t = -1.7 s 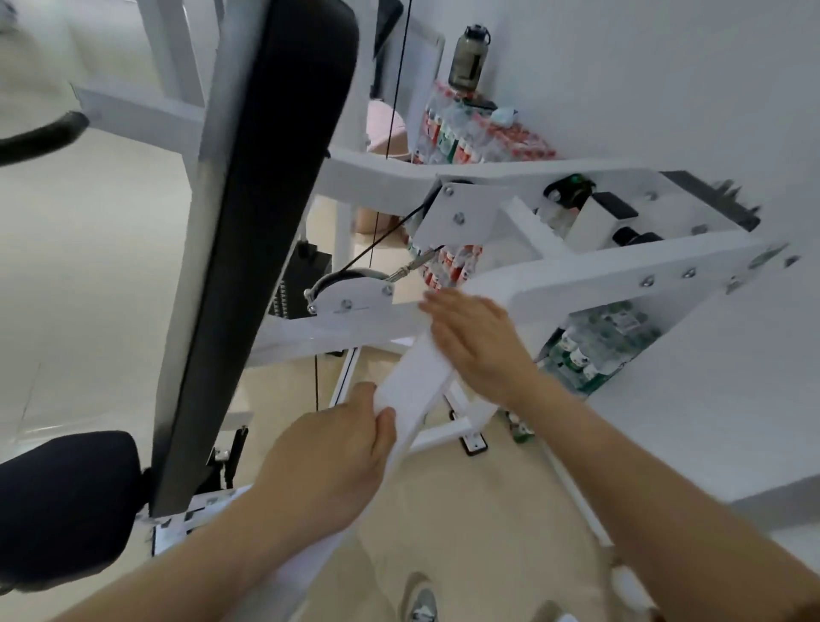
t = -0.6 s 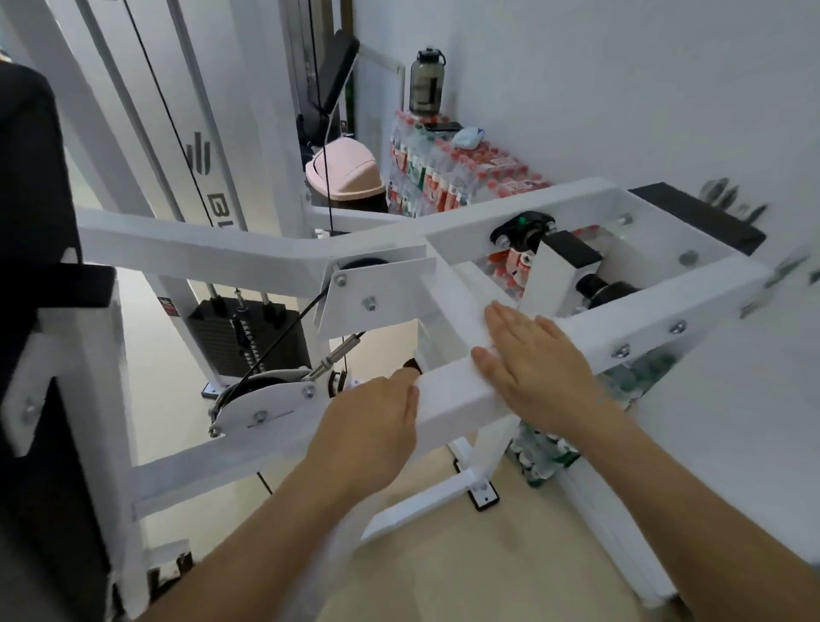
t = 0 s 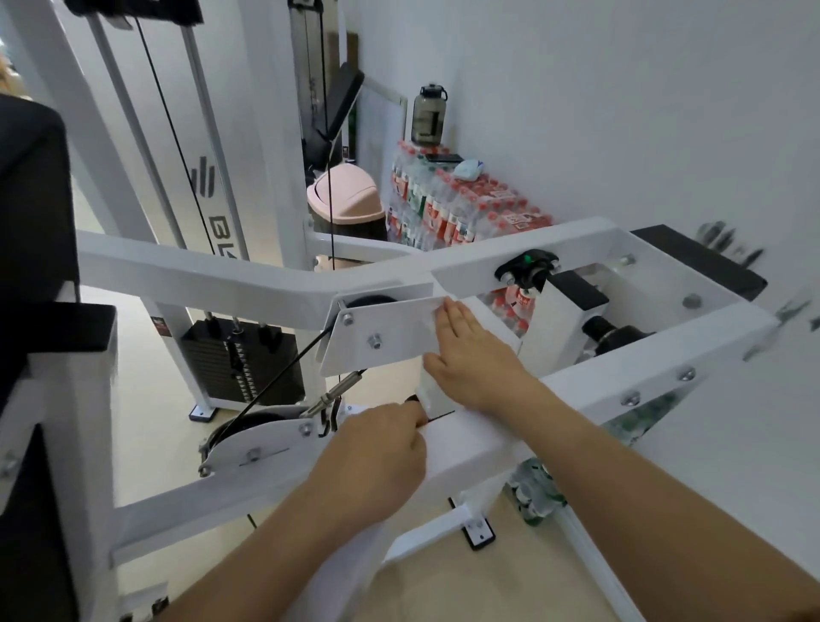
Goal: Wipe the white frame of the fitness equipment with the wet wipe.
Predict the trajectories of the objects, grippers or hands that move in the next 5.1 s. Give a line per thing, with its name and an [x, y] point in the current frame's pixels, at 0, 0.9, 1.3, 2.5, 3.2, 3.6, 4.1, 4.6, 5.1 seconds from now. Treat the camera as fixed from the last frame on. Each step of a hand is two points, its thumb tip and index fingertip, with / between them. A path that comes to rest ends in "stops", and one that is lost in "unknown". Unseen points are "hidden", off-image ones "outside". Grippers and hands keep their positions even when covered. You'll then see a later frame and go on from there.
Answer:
white wet wipe: [425, 343] [376, 270] hidden [362, 298] [372, 300] [364, 347] [372, 350] [372, 322] [380, 333]
left hand: [408, 421]/[426, 412] [352, 314]/[332, 276] [329, 306]/[339, 294] [342, 304]/[344, 286] [352, 313]/[353, 326] [354, 358]/[359, 360] [344, 378]/[355, 364] [349, 369]/[362, 370] [353, 345]/[326, 346]
right hand: [428, 351]/[441, 304] [376, 258]/[387, 282] [360, 292]/[389, 309] [381, 308]/[376, 306] [372, 326]/[383, 340] [370, 327]/[384, 340] [361, 386]/[343, 381] [363, 344]/[350, 361] [377, 328]/[362, 329]

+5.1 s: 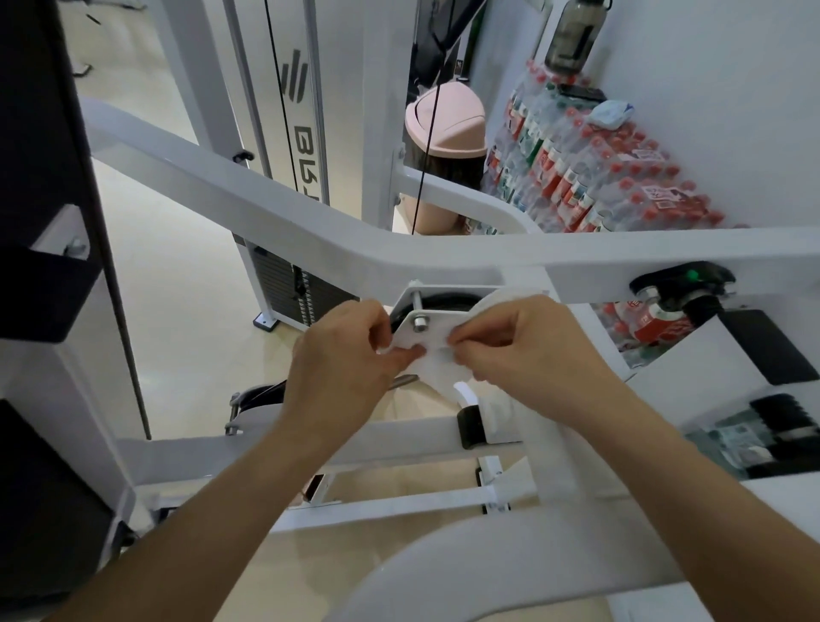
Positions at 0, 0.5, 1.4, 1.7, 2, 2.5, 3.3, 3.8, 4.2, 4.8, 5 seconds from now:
white wet wipe: [459, 349] [483, 341] [475, 342] [558, 244] [487, 308] [550, 331] [561, 386] [523, 230] hidden hidden hidden
left hand: [418, 350]/[383, 347] [430, 354]/[395, 271] [424, 354]/[393, 256] [423, 338]/[422, 298] [426, 332]/[426, 296] [435, 332]/[419, 308] [455, 324]/[429, 306] [473, 264]/[482, 217] [561, 261]/[534, 254] [640, 230]/[594, 249] [650, 221]/[630, 246]
right hand: [456, 343]/[435, 339] [485, 334]/[526, 287] [471, 330]/[494, 285] [550, 234]/[565, 220] [491, 299]/[464, 277] [543, 329]/[531, 264] [544, 404]/[576, 338] [537, 227]/[522, 209] [605, 224]/[599, 209] [695, 225]/[686, 243] [635, 239]/[611, 223]

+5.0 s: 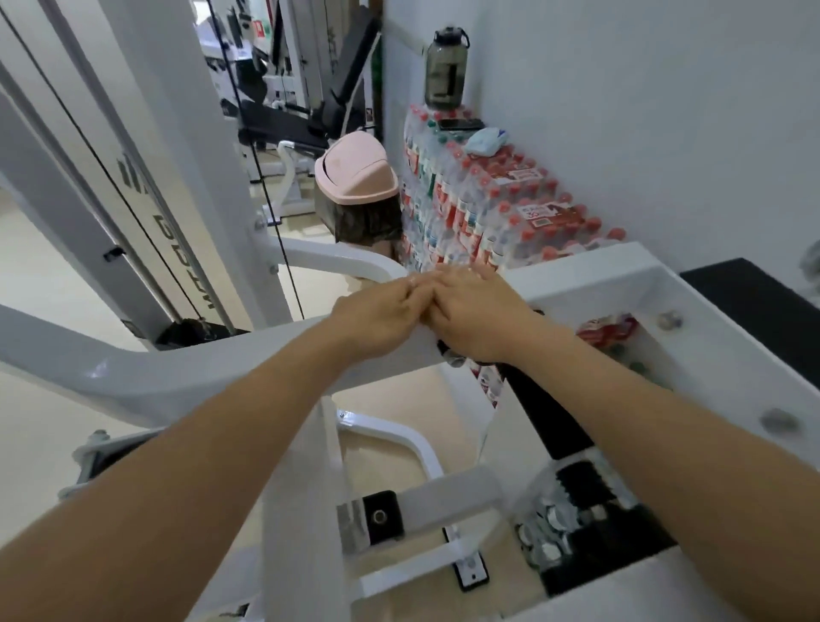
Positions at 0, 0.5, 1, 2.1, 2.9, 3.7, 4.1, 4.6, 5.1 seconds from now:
white wet wipe: hidden [491, 272] [470, 292] [403, 300] hidden hidden [703, 312] outside outside
left hand: [430, 280]/[425, 306] [481, 261]/[474, 246] [433, 238]/[434, 271] [332, 300]/[317, 335] [434, 288]/[414, 307] [577, 255]/[551, 273] [581, 255]/[574, 253] outside [813, 446]/outside
right hand: [425, 299]/[415, 280] [515, 229]/[463, 253] [476, 258]/[461, 275] [407, 280]/[430, 302] [467, 268]/[484, 288] [631, 293]/[623, 227] [711, 355]/[707, 280] outside outside

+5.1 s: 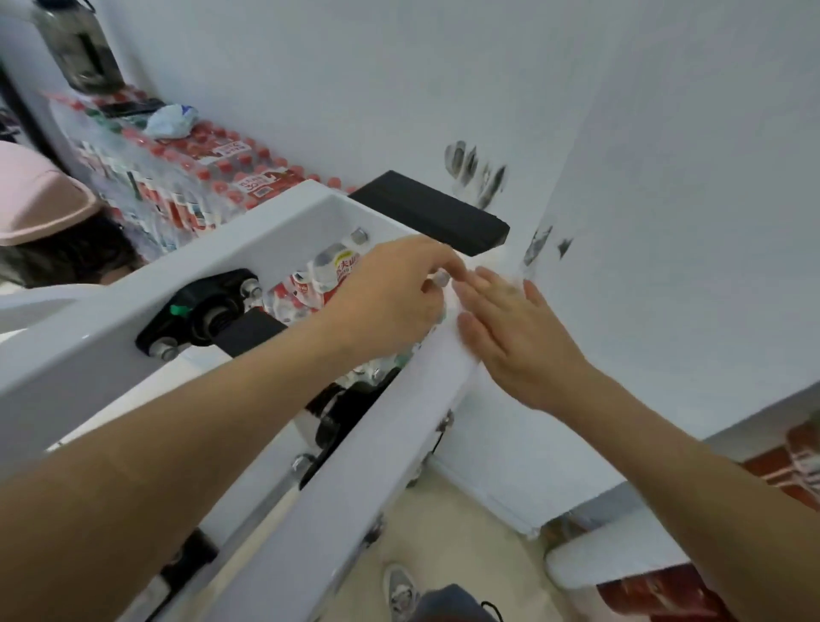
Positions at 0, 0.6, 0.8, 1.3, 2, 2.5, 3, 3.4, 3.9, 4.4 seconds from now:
white wet wipe: [471, 285] [357, 410] [276, 493] hidden hidden hidden hidden hidden hidden hidden
left hand: [433, 280]/[465, 271] [278, 450]/[295, 437] [112, 569]/[157, 514] outside unknown
right hand: [467, 314]/[454, 276] [320, 479]/[325, 415] [252, 595]/[244, 529] outside outside unknown

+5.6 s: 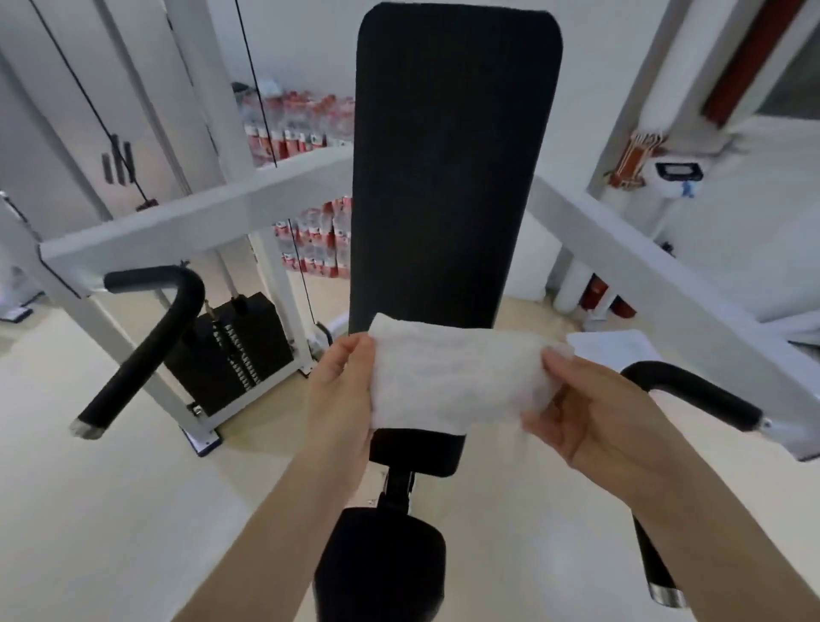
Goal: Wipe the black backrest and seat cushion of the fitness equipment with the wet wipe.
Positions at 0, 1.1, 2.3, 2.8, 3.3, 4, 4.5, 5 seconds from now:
white wet wipe: [461, 378] [449, 43] [424, 30] [454, 37] [484, 102] [394, 177] [399, 172] [454, 193]
left hand: [370, 336]/[382, 336] [403, 34]/[399, 45] [352, 67]/[368, 62] [352, 71]/[370, 93] [350, 75]/[366, 84] [352, 257]/[365, 228] [367, 266]/[355, 222] [392, 304]/[396, 246]
right hand: [541, 351]/[525, 352] [463, 30]/outside [343, 25]/[364, 45] outside/[392, 31] [457, 84]/[487, 34] [357, 213]/[376, 206] [364, 207]/[345, 181] [425, 210]/[410, 170]

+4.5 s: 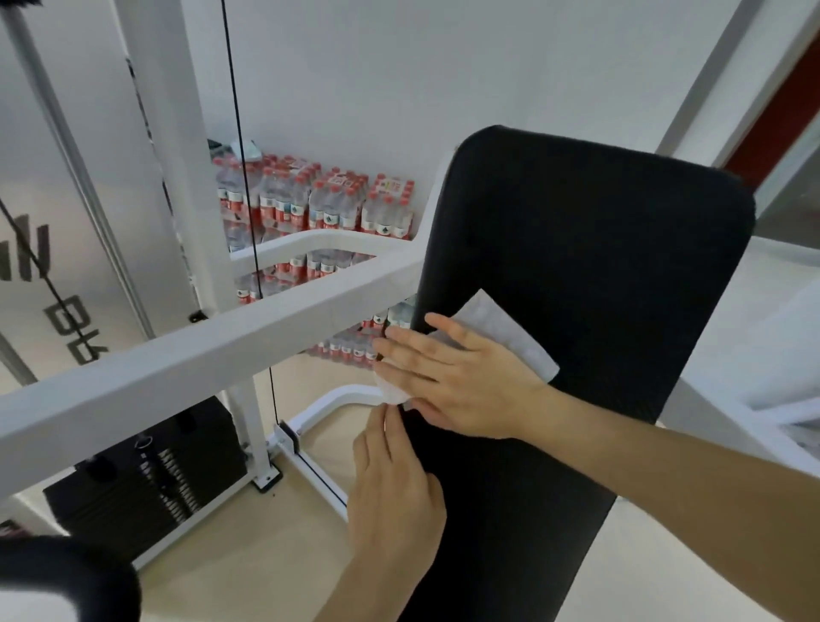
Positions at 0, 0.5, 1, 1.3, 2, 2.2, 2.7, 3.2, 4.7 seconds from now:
white wet wipe: [477, 340] [564, 382] [656, 379] [656, 319] [506, 410] [485, 404] [434, 407] [429, 389] [565, 583]
left hand: [424, 481]/[403, 403] [459, 538]/[463, 440] [532, 468]/[568, 396] [499, 481]/[542, 405] [443, 416]/[449, 430] [427, 402]/[426, 424] [369, 423]/[372, 426] [370, 577]/[372, 523] [482, 566]/[512, 556]
right hand: [421, 386]/[392, 342] [513, 395]/[497, 342] [646, 376]/[684, 363] [645, 320]/[706, 283] [473, 431]/[450, 378] [488, 415]/[446, 393] [424, 454]/[392, 407] [373, 425]/[406, 405] [539, 566]/[570, 571]

